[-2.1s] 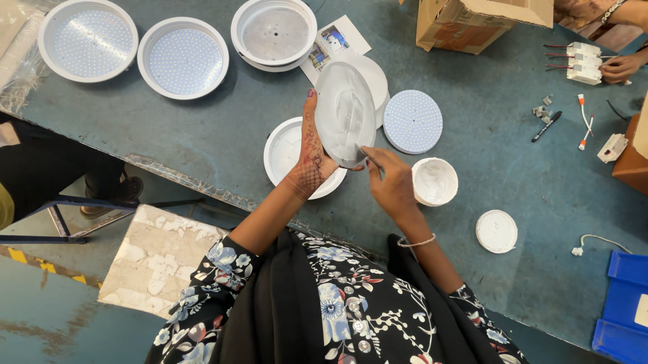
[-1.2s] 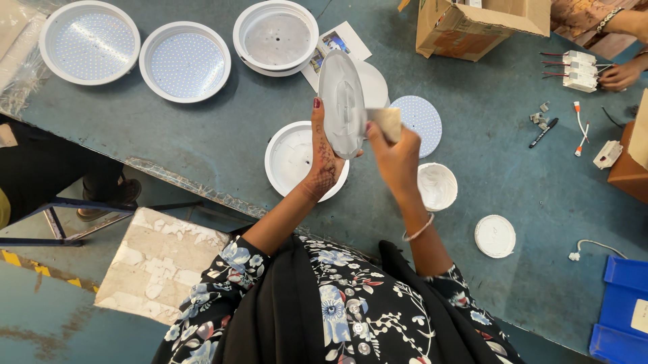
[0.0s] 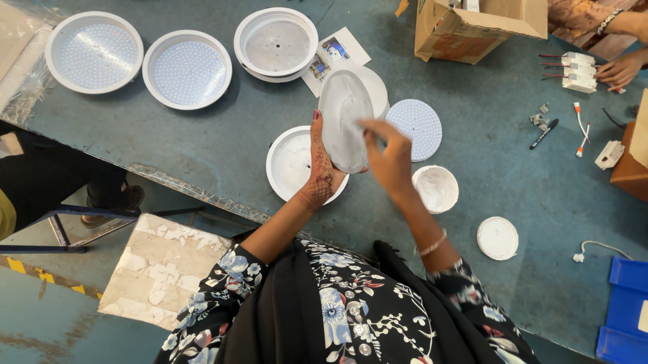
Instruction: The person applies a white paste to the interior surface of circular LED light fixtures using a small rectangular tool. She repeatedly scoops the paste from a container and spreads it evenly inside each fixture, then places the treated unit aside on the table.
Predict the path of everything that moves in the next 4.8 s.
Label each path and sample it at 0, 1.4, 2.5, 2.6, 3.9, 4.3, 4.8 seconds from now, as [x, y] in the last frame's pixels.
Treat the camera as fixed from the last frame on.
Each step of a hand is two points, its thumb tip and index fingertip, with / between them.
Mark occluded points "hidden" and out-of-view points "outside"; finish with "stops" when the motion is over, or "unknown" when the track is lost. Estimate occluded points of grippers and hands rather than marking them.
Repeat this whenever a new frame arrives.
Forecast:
small rectangular metal scraper: [362, 129] [376, 108] [336, 150] [379, 144] [422, 199] [431, 200] [440, 191]
right hand: [368, 135]/[360, 123] [385, 115]/[374, 102] [340, 159]/[337, 143] [387, 149]/[384, 149] [430, 203]/[432, 198] [437, 204]/[441, 202] [444, 196]/[441, 186]

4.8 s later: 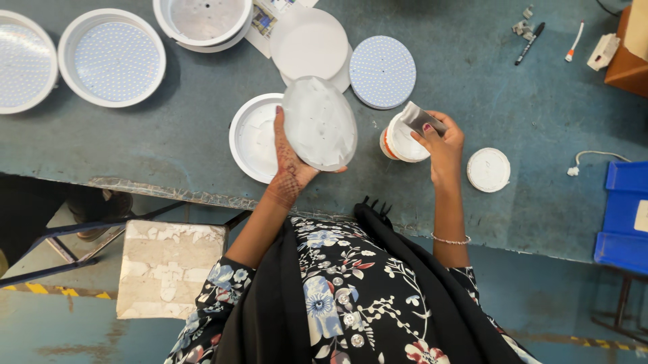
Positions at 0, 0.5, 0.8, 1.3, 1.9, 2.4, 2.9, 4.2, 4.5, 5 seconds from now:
round LED plate: hidden hidden hidden [325, 118] [321, 116] [312, 103] [295, 92] [280, 83] [279, 96] [279, 131]
small rectangular metal scraper: [422, 120] [312, 96] [346, 95] [323, 126] [315, 140] [316, 148] [349, 114] [295, 99] [280, 150] [402, 90]
right hand: [427, 125]/[423, 114] [323, 121]/[314, 99] [340, 103]/[333, 88] [327, 124]/[314, 108] [320, 141]/[305, 127] [316, 152]/[295, 141] [345, 120]/[335, 107] [296, 112]/[281, 92] [293, 155]/[278, 135] [402, 94]/[402, 91]

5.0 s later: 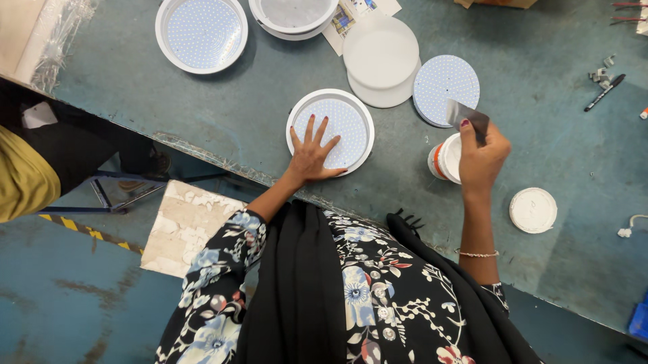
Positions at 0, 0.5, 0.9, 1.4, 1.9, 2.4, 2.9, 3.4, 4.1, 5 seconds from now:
round LED plate: [330, 133] [331, 132] [308, 126] [210, 116] [140, 86] [133, 89] stops
small rectangular metal scraper: [467, 118] [489, 125] [495, 124] [486, 127] [535, 144] [533, 184] [465, 186] [461, 185] [468, 174] [367, 127]
white round light housing: [330, 132] [328, 131] [303, 125] [207, 115] [135, 85] [131, 88] stops
white round light housing: [294, 5] [294, 5] [294, 5] [294, 5] [294, 5] outside [368, 92] [355, 129] [371, 135] [362, 127]
left hand: [345, 170]/[338, 136] [319, 134]/[305, 112] [269, 114]/[259, 116] [169, 122]/[166, 139] [154, 91]/[152, 107] [291, 27]/[272, 38] [313, 117]/[315, 109] [303, 149]/[302, 127] [325, 126]/[321, 121] [322, 106]/[324, 99]
right hand: [467, 122]/[467, 119] [489, 129]/[488, 127] [493, 131]/[493, 129] [486, 130]/[487, 129] [531, 154]/[532, 149] [531, 187]/[535, 182] [469, 191]/[465, 183] [462, 190]/[459, 184] [468, 170]/[480, 164] [374, 136]/[372, 120]

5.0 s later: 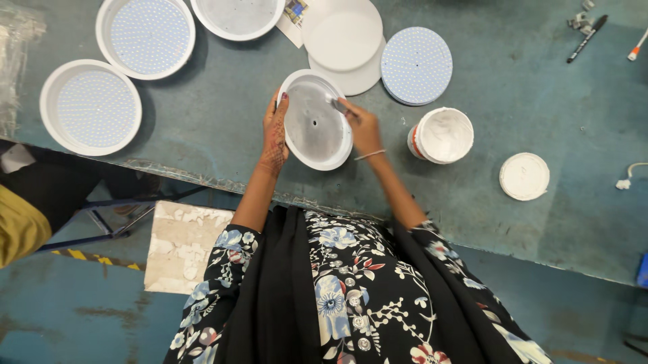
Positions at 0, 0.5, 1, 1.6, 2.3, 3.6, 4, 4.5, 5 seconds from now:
small rectangular metal scraper: [339, 106] [322, 128] [351, 96] [327, 99] [335, 151] [347, 128] [347, 147] [323, 143] [307, 122]
white round light housing: [315, 119] [312, 121] [323, 119] [322, 119] [317, 123] [321, 132] [319, 132] [324, 129] [320, 126]
left hand: [284, 95]/[287, 86] [286, 97]/[288, 88] [307, 101]/[303, 87] [311, 94]/[309, 82] [288, 89]/[297, 87] [301, 104]/[302, 94] [294, 105]/[296, 95] [301, 110]/[299, 98] [290, 101]/[296, 91]
right hand: [348, 115]/[343, 98] [332, 141]/[324, 127] [346, 97]/[346, 102] [325, 103]/[320, 90] [347, 155]/[332, 146] [349, 130]/[344, 121] [345, 153]/[342, 144] [320, 145]/[325, 123] [308, 137]/[297, 127]

